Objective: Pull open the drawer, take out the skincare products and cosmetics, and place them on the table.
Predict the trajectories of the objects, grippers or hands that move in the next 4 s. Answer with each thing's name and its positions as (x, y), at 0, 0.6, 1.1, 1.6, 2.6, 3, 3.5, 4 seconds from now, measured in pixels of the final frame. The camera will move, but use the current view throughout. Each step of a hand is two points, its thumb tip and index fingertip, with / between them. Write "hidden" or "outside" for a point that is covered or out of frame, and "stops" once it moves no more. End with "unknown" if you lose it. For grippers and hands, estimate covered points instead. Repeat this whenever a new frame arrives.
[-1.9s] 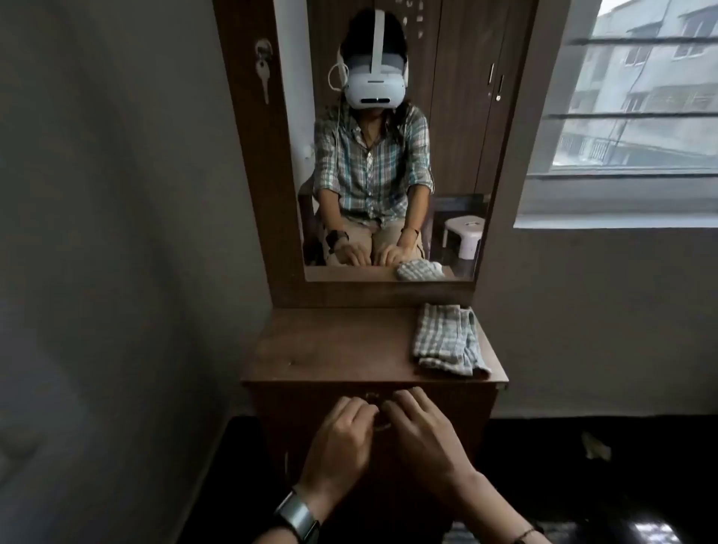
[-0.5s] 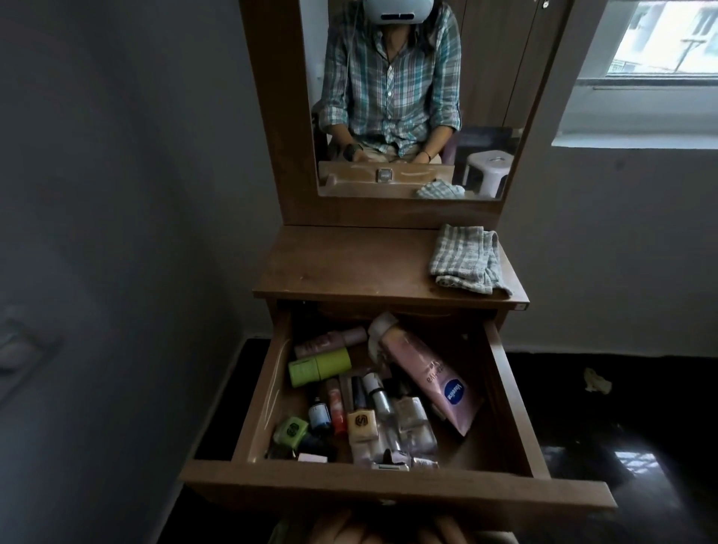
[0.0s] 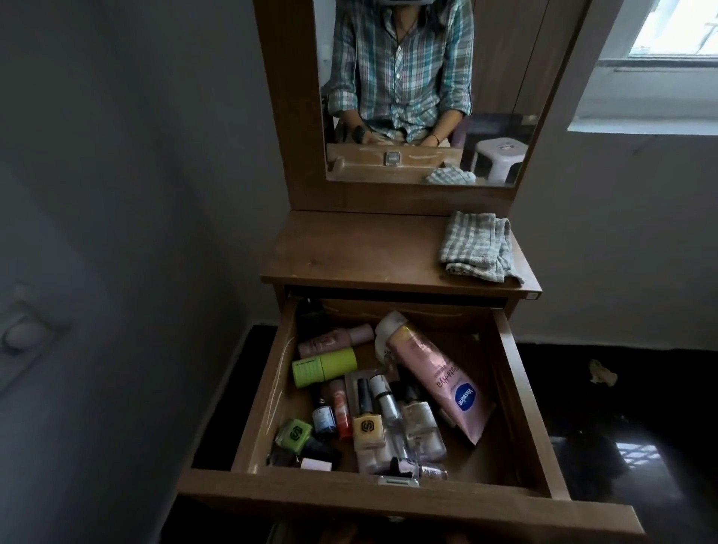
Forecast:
pink Vaseline lotion tube: (435, 372) (435, 372) (430, 368) (349, 242) (297, 228) stops
lime green cylindrical stick: (324, 367) (324, 367) (324, 367) (324, 367) (341, 357) (341, 363) (328, 275) hidden
small pink bottle: (334, 341) (334, 341) (334, 341) (334, 341) (333, 338) (332, 336) (389, 263) (382, 239)

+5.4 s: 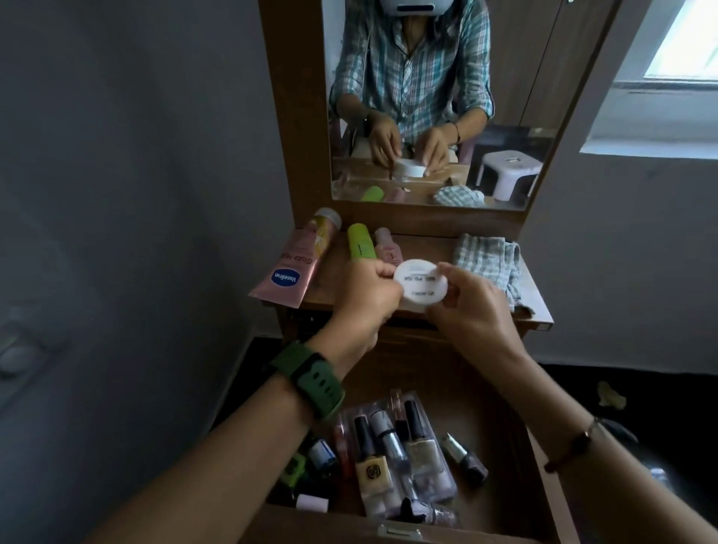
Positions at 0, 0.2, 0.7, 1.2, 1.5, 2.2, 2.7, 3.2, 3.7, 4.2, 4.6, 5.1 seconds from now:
round white jar: (420, 283) (442, 246) (430, 249) stops
yellow nail polish with black cap: (371, 464) (371, 464) (371, 464) (371, 464) (371, 472) (379, 460) (378, 448) (399, 318) (399, 305) (342, 252) (339, 248) (339, 268)
beige nail polish with black cap: (422, 448) (422, 448) (422, 448) (422, 448) (414, 420) (410, 405) (415, 387) (438, 269) (441, 261) (404, 266) (370, 269) (368, 268)
silver cosmetic tube: (389, 440) (389, 440) (389, 440) (389, 440) (389, 440) (384, 417) (388, 399) (412, 281) stops
peach lip gloss with black cap: (399, 415) (399, 415) (399, 415) (399, 415) (399, 415) (396, 403) (398, 376) hidden hidden hidden hidden (431, 274)
left hand: (396, 290)/(407, 274) (425, 246)/(421, 246) (434, 238)/(427, 236) (361, 438)/(358, 439) (389, 446)/(377, 437) (385, 432)/(375, 416) (396, 404)/(391, 398) (404, 286)/(399, 277) (403, 274)/(387, 262) (349, 250)/(349, 243) (341, 247)/(339, 225) (356, 457)/(371, 431)
right hand: (431, 304)/(435, 261) (443, 267)/(446, 255) (434, 251)/(442, 249) (422, 433)/(432, 441) (396, 441)/(412, 432) (399, 440)/(404, 411) (395, 399)/(395, 376) (416, 294)/(415, 278) (414, 280)/(422, 270) (388, 261)/(397, 259) (369, 265)/(377, 244) (443, 446)/(445, 435)

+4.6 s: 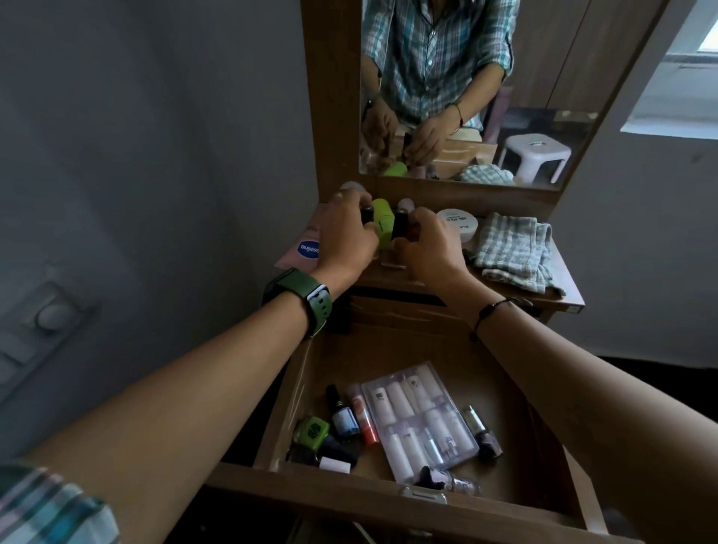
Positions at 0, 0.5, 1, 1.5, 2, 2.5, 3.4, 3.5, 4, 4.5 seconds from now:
yellow nail polish with black cap: (367, 222) (365, 241) stops
clear pinkish nail polish with dark cap: (449, 481) (449, 481) hidden hidden hidden hidden (433, 260) (433, 257) stops
gold glitter nail polish with dark cap: (481, 433) (479, 432) (481, 445) (482, 468) (462, 480) (456, 311) (461, 250) stops
clear box of artificial nails: (418, 422) (420, 428) (420, 398) stops
left hand: (369, 221)/(368, 198) (380, 426)/(393, 403) (484, 491)/(463, 470) (468, 487)/(464, 459) (458, 498)/(448, 459) (447, 334)/(452, 321) (430, 265)/(419, 248) (429, 263)/(421, 245) (432, 261)/(411, 243) (384, 298)/(375, 280)
right hand: (397, 240)/(405, 219) (464, 422)/(466, 411) (467, 445)/(476, 425) (471, 465)/(469, 458) (481, 506)/(450, 467) (462, 319)/(453, 317) (463, 243)/(462, 220) (462, 243)/(458, 222) (465, 263)/(462, 216) (457, 321)/(444, 294)

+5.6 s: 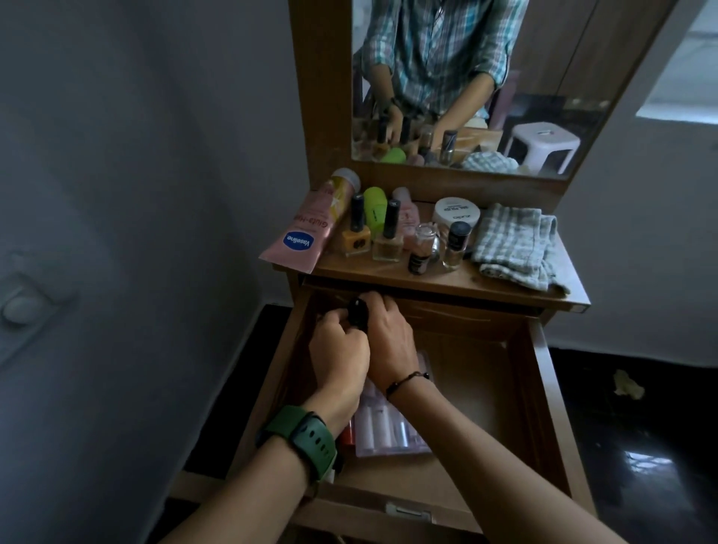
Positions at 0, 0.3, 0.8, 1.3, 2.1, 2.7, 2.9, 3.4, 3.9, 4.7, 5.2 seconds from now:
green translucent bottle with black cap: (357, 316) (392, 274) (472, 190) (463, 183) stops
green nail polish with black cap: (295, 435) (295, 435) (295, 435) (295, 435) hidden hidden hidden (345, 468) (378, 353) (437, 144) (432, 198)
black nail polish with white cap: (323, 464) (323, 464) (323, 464) (323, 464) hidden hidden hidden hidden hidden (403, 123) (394, 153)
dark bottle with pale blue label: (330, 412) (330, 412) (330, 412) (330, 412) (331, 391) (332, 391) (332, 391) (358, 424) (370, 451) (458, 121) (439, 141)
red and pink lip balm tube: (347, 434) (347, 434) (347, 434) (347, 434) (358, 436) (363, 436) (364, 442) hidden hidden hidden hidden
left hand: (353, 323)/(354, 305) (375, 262)/(383, 246) (406, 170)/(433, 166) (352, 246)/(372, 242) (338, 467)/(317, 412) (355, 466)/(327, 418) (347, 468)/(332, 419) (340, 426)/(344, 418) (354, 454)/(359, 425) (415, 81)/(426, 78) (396, 150)/(399, 153)
right hand: (356, 312)/(360, 296) (378, 273)/(385, 254) (487, 169)/(491, 162) (481, 169)/(493, 146) (335, 387)/(338, 391) (335, 413)/(337, 386) (342, 413)/(334, 373) (342, 434)/(355, 400) (371, 450)/(373, 430) (453, 149)/(462, 126) (431, 168)/(421, 154)

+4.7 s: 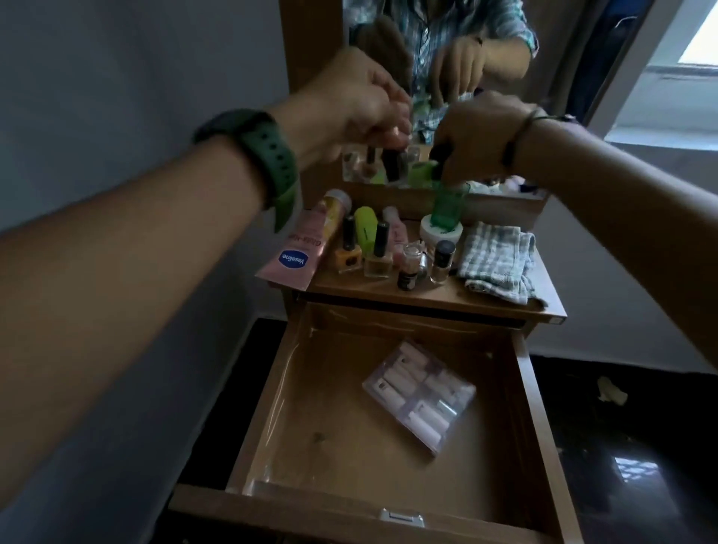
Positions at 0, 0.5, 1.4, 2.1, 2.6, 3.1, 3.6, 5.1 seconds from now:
green nail polish with black cap: (423, 172) (420, 218) (416, 225) stops
black nail polish with white cap: (392, 160) (384, 183) (376, 207) stops
dark bottle with pale blue label: (441, 151) (425, 167) (404, 188) (437, 184) (462, 206) (453, 230) (455, 239) (455, 239)
red and pink lip balm tube: hidden hidden hidden hidden hidden (479, 259) (492, 242) (433, 269)
left hand: (401, 118)/(411, 117) (385, 174)/(388, 176) (383, 182)/(382, 178) (363, 174)/(371, 168) (377, 189)/(384, 184) (381, 187)/(390, 185) (389, 181)/(398, 176) (371, 378)/(368, 358)
right hand: (438, 177)/(445, 155) (418, 191)/(409, 177) (404, 202)/(402, 184) (410, 194)/(427, 199) (435, 207)/(473, 219) (436, 219)/(461, 230) (480, 199)/(468, 186) (455, 390)/(467, 388)

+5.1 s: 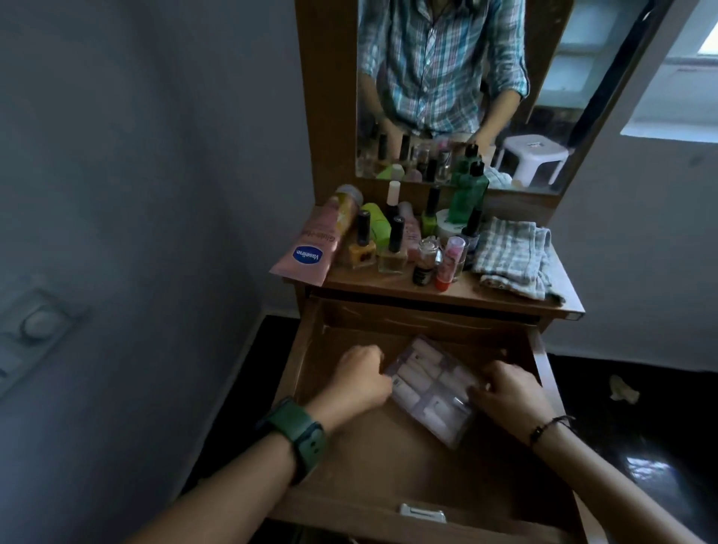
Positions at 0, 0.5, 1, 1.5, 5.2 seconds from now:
clear box of artificial nails: (433, 389) (417, 406) (330, 184) (309, 162) (330, 205)
left hand: (386, 373)/(381, 354) (370, 393)/(371, 391) (252, 179)/(247, 183) (270, 188)/(270, 182) (278, 197)/(287, 197)
right hand: (469, 386)/(481, 384) (455, 413)/(453, 405) (407, 195)/(394, 166) (353, 138)/(348, 143) (387, 148)/(387, 150)

